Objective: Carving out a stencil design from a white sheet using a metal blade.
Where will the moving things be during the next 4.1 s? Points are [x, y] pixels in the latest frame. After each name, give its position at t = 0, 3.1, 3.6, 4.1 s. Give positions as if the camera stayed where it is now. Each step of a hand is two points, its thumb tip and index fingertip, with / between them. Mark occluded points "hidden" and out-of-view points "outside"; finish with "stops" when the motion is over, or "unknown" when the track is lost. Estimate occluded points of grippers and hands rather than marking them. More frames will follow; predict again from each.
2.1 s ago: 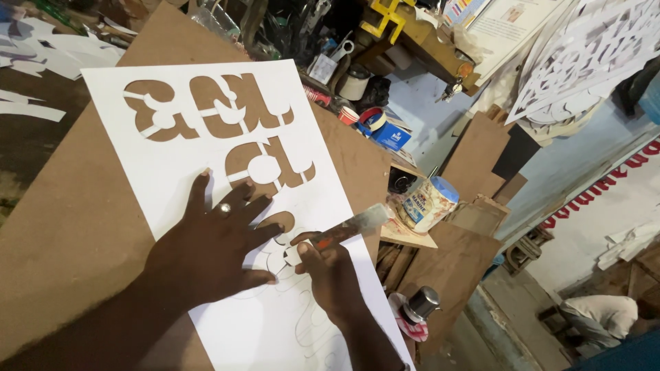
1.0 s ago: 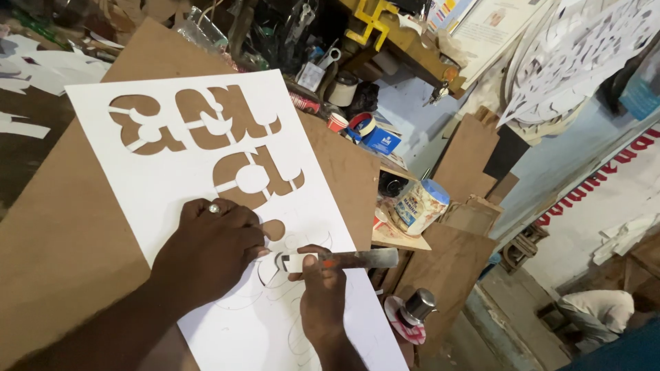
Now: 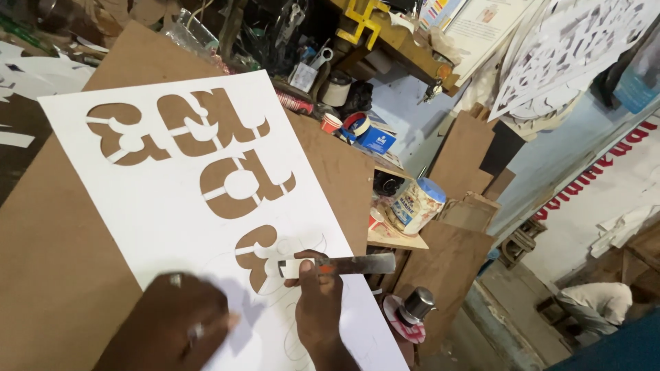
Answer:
white stencil sheet: [222, 227] [207, 259] [181, 282] [193, 290]
flat metal cutting blade: [338, 266] hidden hidden [324, 338]
left hand: [227, 316]/[218, 314] [122, 261]/[205, 219] [132, 244]/[185, 220] [233, 300]/[238, 230]

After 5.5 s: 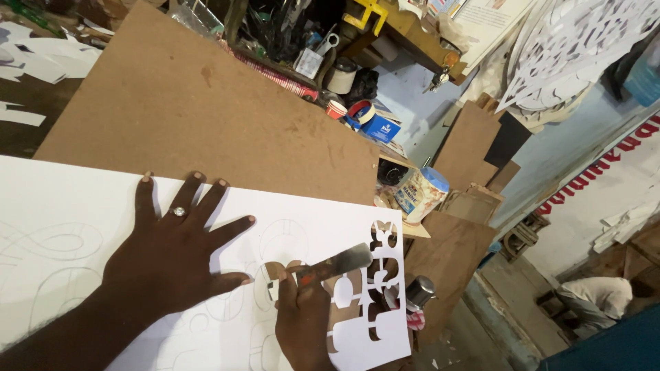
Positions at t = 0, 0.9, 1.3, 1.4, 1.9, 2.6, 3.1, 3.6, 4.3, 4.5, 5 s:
flat metal cutting blade: [322, 271] [314, 267] [310, 268] [308, 269] [304, 271] [324, 268] [318, 265] [315, 260] [310, 259] [308, 259] [302, 260]
left hand: [250, 276]/[255, 208] [247, 278]/[249, 210] [245, 277]/[248, 209] [246, 276]/[249, 208] [244, 276]/[244, 212] stops
right hand: [285, 274]/[281, 277] [279, 279]/[278, 282] [275, 283]/[276, 285] [275, 284]/[275, 286] [275, 290]/[273, 292] [288, 265]/[283, 267] [282, 261]/[276, 264] [278, 260]/[272, 266] [273, 264]/[268, 272] [270, 265]/[269, 271] [264, 275]/[263, 278]

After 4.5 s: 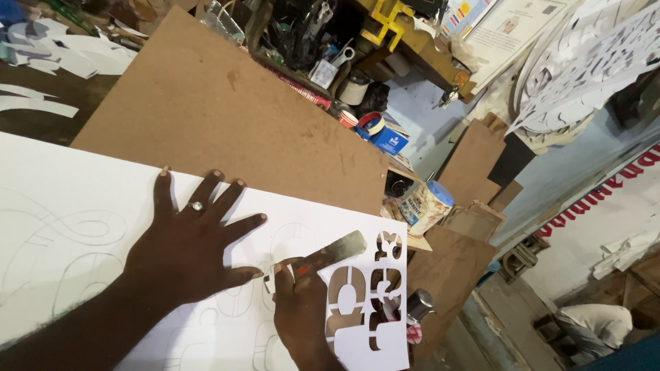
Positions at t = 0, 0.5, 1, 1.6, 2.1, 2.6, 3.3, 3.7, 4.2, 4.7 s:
white stencil sheet: [196, 274] [196, 274] [196, 274] [196, 274] [196, 274] [190, 278] [210, 280] stops
flat metal cutting blade: [317, 261] [312, 262] [306, 267] [300, 271] [296, 276] [351, 336] [354, 289] [347, 283] [337, 264] [340, 266]
left hand: [256, 274]/[260, 210] [256, 274]/[258, 211] [256, 274]/[258, 213] [255, 273]/[260, 210] [256, 272]/[256, 212] [255, 279]/[262, 213] [271, 297]/[280, 254] [271, 306]/[280, 265] stops
right hand: [279, 265]/[278, 271] [273, 274]/[272, 277] [272, 284]/[270, 288] [271, 296]/[275, 301] [275, 303]/[276, 303] [311, 308]/[310, 300] [315, 286]/[311, 284] [310, 283]/[307, 283] [305, 275]/[306, 274] [305, 274]/[306, 279]

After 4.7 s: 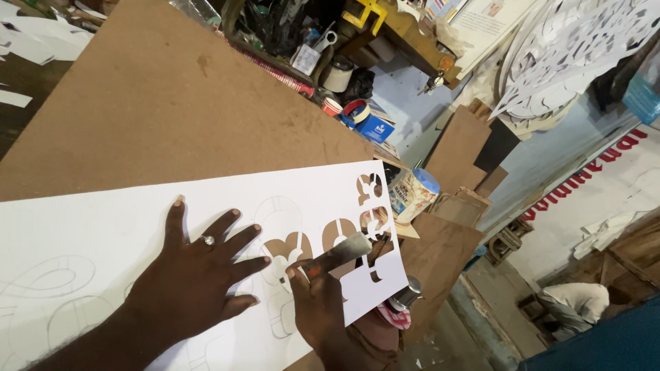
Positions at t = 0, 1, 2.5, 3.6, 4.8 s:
white stencil sheet: [191, 278] [191, 278] [191, 278] [167, 185] [159, 198]
flat metal cutting blade: [327, 261] [332, 280] [333, 293] hidden [273, 272]
left hand: [253, 301]/[262, 259] [251, 304]/[261, 261] [253, 304]/[266, 258] [251, 245]/[265, 201] [252, 242]/[263, 200]
right hand: [292, 270]/[293, 275] [296, 277]/[289, 283] [300, 282]/[288, 285] unknown

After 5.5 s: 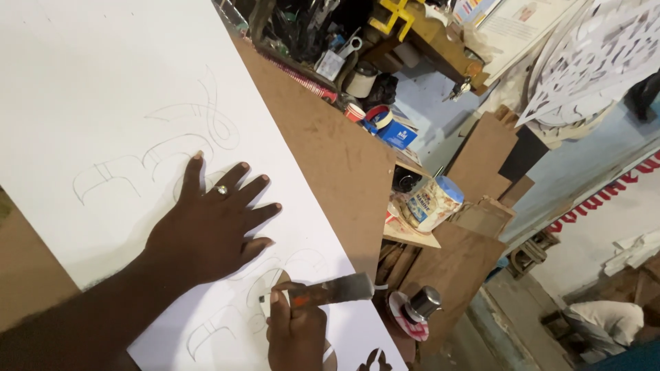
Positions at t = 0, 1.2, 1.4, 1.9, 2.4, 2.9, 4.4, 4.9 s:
white stencil sheet: [180, 196] [180, 196] [180, 193] [158, 205] [155, 256] [165, 265] [165, 265] [177, 265]
flat metal cutting blade: [318, 294] [332, 278] [330, 275] [355, 308] [338, 318] [333, 313] [351, 342] [324, 349]
left hand: [267, 244]/[277, 203] [267, 263]/[274, 224] [266, 265]/[273, 226] [267, 288]/[274, 237] [262, 300]/[257, 256] [258, 306]/[255, 262] unknown
right hand: [275, 294]/[270, 297] [291, 274]/[285, 280] [290, 273]/[284, 277] [319, 286]/[317, 280] [300, 311]/[295, 307] [290, 313]/[283, 318] [322, 319]/[309, 313] unknown

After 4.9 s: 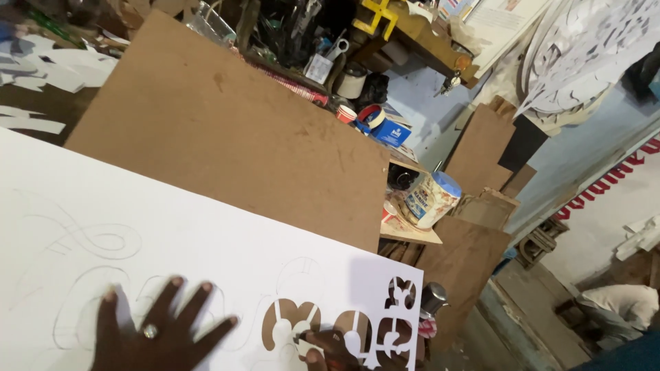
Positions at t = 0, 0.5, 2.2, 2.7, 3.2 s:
white stencil sheet: [170, 278] [173, 209] [193, 211] stops
flat metal cutting blade: [329, 347] [306, 356] [326, 266] [322, 267] [324, 283]
left hand: [208, 358]/[224, 310] [192, 294]/[209, 214] unknown

